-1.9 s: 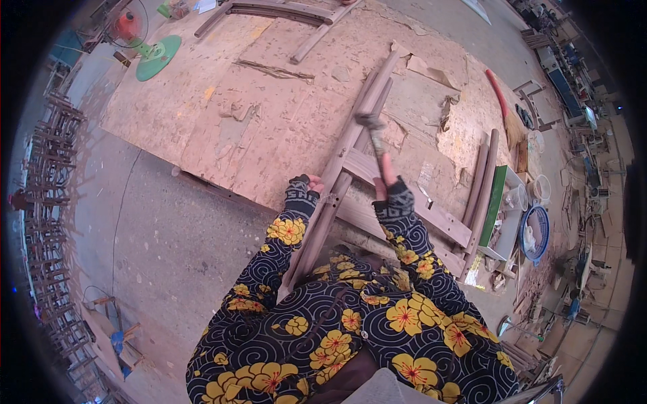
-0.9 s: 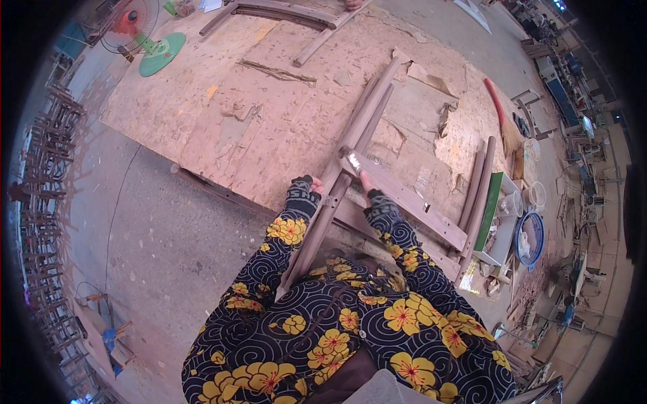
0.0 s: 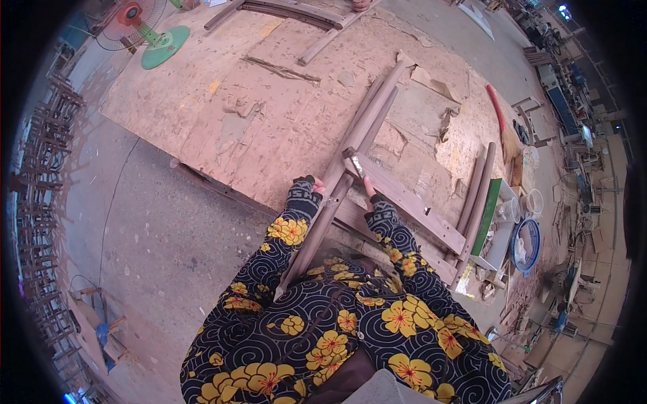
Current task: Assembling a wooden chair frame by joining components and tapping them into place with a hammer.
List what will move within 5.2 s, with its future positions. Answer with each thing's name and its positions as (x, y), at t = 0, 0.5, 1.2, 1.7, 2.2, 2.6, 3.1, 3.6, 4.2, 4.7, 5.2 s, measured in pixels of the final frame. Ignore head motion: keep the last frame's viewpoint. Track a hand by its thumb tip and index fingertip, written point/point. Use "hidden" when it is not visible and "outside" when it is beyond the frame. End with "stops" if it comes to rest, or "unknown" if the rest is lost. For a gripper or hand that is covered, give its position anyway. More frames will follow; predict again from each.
metal hammer: (357, 165) (355, 169) (340, 161) (328, 163) (334, 166) (323, 173) (323, 169) (325, 170) (388, 202) (364, 210) (355, 210)
small clear plastic bag: hidden hidden (340, 204) (333, 203) (293, 195) (300, 200) (306, 198) (307, 201) hidden hidden hidden
left hand: (323, 189)/(320, 186) (321, 187)/(316, 185) (338, 195)/(342, 189) (334, 202)/(335, 190) (288, 198)/(284, 191) (296, 209)/(293, 203) (302, 211)/(299, 203) (303, 210)/(298, 202) (294, 212)/(292, 206) (293, 216)/(288, 206) (303, 221)/(296, 208)
right hand: (381, 188)/(393, 169) (376, 195)/(392, 175) (341, 209)/(347, 198) (341, 203)/(345, 194) (349, 201)/(352, 193) (344, 202)/(347, 192) (342, 202)/(345, 193) (342, 199)/(344, 190) (386, 235)/(389, 217) (380, 231)/(383, 218) (371, 233)/(374, 217)

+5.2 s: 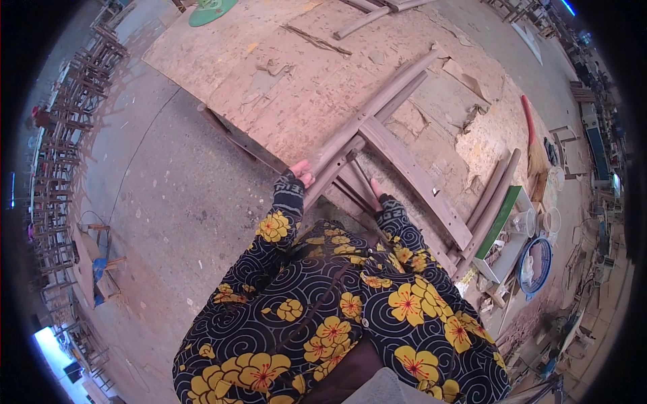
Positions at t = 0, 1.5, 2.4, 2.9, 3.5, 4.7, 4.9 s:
metal hammer: (360, 172) (363, 138) (335, 142) (319, 143) (321, 141) (380, 178) (386, 180)
small clear plastic bag: hidden (349, 174) (283, 169) (290, 164) (289, 170) hidden hidden
left hand: (307, 175)/(304, 162) (344, 177)/(345, 171) (282, 168)/(279, 163) (288, 163)/(286, 158) (288, 168)/(285, 163) (344, 173)/(344, 170) (328, 167)/(327, 165)
right hand: (372, 200)/(378, 183) (352, 184)/(362, 177) (350, 172)/(358, 166) (345, 173)/(352, 166) (340, 167)/(344, 156) (382, 211)/(389, 204) (381, 213)/(388, 204)

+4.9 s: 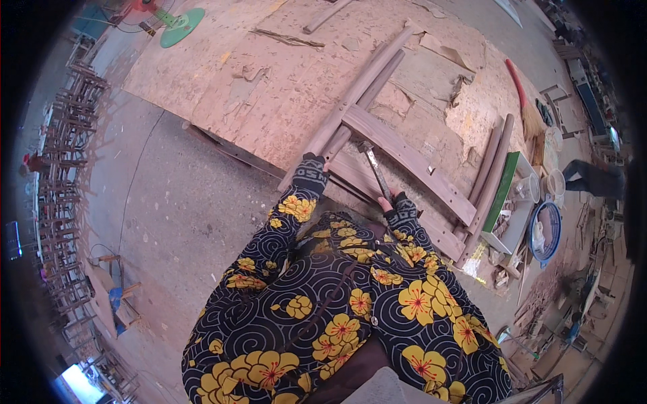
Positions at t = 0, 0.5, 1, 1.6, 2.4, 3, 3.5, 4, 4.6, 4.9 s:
metal hammer: (375, 167) (368, 170) (347, 163) hidden hidden hidden (346, 168) (341, 170) (359, 167) (359, 170)
right hand: (375, 200)/(382, 191) (378, 202)/(383, 194) (362, 195)/(366, 182) unknown

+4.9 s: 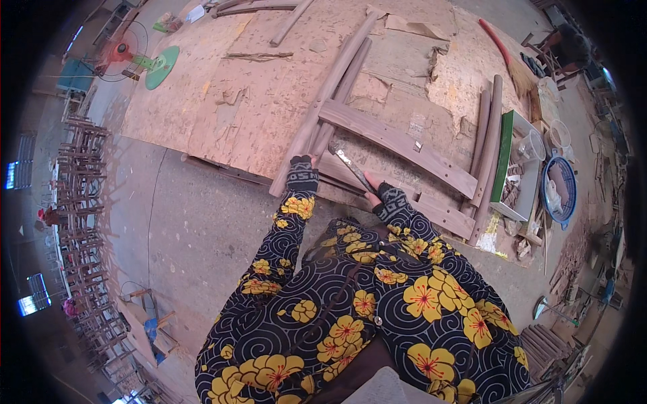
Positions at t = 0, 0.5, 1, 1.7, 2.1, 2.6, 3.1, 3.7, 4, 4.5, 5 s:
metal hammer: (349, 165) (332, 156) (328, 164) (353, 159) (403, 177) hidden hidden hidden hidden (388, 186) (385, 171)
small clear plastic bag: hidden hidden hidden hidden (371, 160) (437, 195) (510, 251) (512, 263) (549, 239) stops
left hand: (313, 165)/(313, 158) (317, 161)/(315, 159) (307, 172)/(302, 172) (302, 165)/(305, 165) (357, 151)/(363, 146) (416, 181)/(419, 174) (458, 173)/(455, 173) (501, 151)/(500, 152) (473, 141)/(471, 134) (372, 182)/(374, 174) (345, 152)/(349, 137)
right hand: (367, 191)/(365, 169) (359, 187)/(354, 166) (358, 189)/(351, 169) (367, 186)/(360, 165) (411, 193)/(412, 177) (427, 193)/(425, 183) (499, 232)/(497, 231) (505, 255)/(502, 255) (524, 238)/(522, 242) (569, 232)/(568, 231) (399, 194)/(401, 185)

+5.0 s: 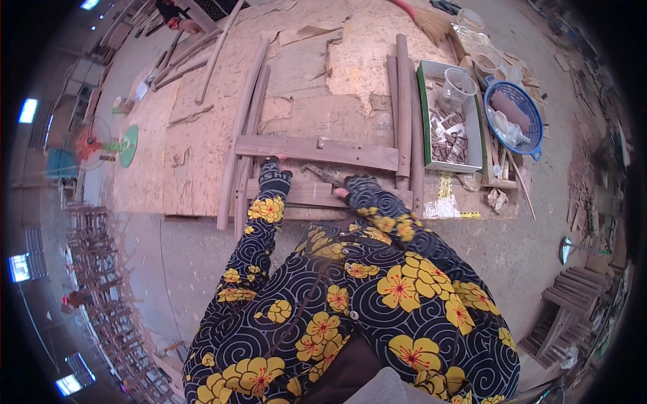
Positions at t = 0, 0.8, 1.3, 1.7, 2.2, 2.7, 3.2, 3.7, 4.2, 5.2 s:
metal hammer: (323, 175) (448, 209) (490, 175) (485, 151) (483, 154) (491, 174) stops
wooden chair frame: (317, 153) (342, 172) (336, 195) (335, 195) (331, 197) (324, 201) (322, 194) stops
thin flat metal blade: hidden (349, 152) (349, 152) (349, 152) (349, 152) (349, 152) (340, 146) (373, 179) (408, 220) (394, 215)
left hand: (286, 171)/(284, 157) (288, 185)/(292, 155) (287, 211)/(288, 181) (284, 210)/(286, 182) (283, 210)/(287, 179) (281, 210)/(284, 186) (305, 194)/(300, 174) (328, 158)/(321, 149) (368, 187)/(371, 188) (384, 199)/(383, 202)
right hand: (343, 191)/(345, 181) (437, 234)/(445, 228) (484, 200)/(491, 194) (482, 179)/(487, 171) (482, 179)/(491, 169) (476, 179)/(479, 172) (357, 159)/(354, 150) (363, 146)/(367, 133) (414, 232)/(413, 220) (400, 226)/(399, 213)

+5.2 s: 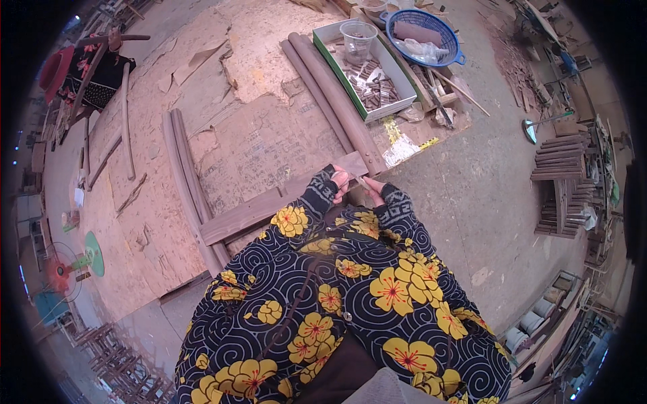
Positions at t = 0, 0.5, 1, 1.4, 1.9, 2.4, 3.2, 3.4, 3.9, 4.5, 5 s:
wooden chair frame: (283, 199) (283, 199) (283, 199) (286, 199) (286, 198) (284, 198) (284, 198) (283, 196) (265, 212) (265, 212) (273, 205)
thin flat metal blade: (362, 183) (359, 183) (375, 164) (377, 160) hidden hidden hidden hidden (355, 157) (252, 238) (229, 226)
left hand: (344, 173)/(344, 177) (346, 174)/(347, 177) (327, 158)/(326, 159) (329, 156)/(329, 157) (331, 154)/(331, 155) (335, 156)/(333, 155) (336, 155)/(334, 153) (334, 153)/(331, 151) (293, 177)/(295, 177) (246, 250)/(251, 247) (224, 271)/(229, 269)
right hand: (373, 191)/(365, 179) (372, 193)/(366, 181) (386, 188)/(384, 170) (388, 183)/(383, 164) (385, 175)/(383, 160) (382, 169)/(382, 156) (380, 162)/(379, 151) (383, 165)/(382, 153) (363, 163)/(356, 151) (265, 227)/(252, 230) (244, 226)/(232, 219)

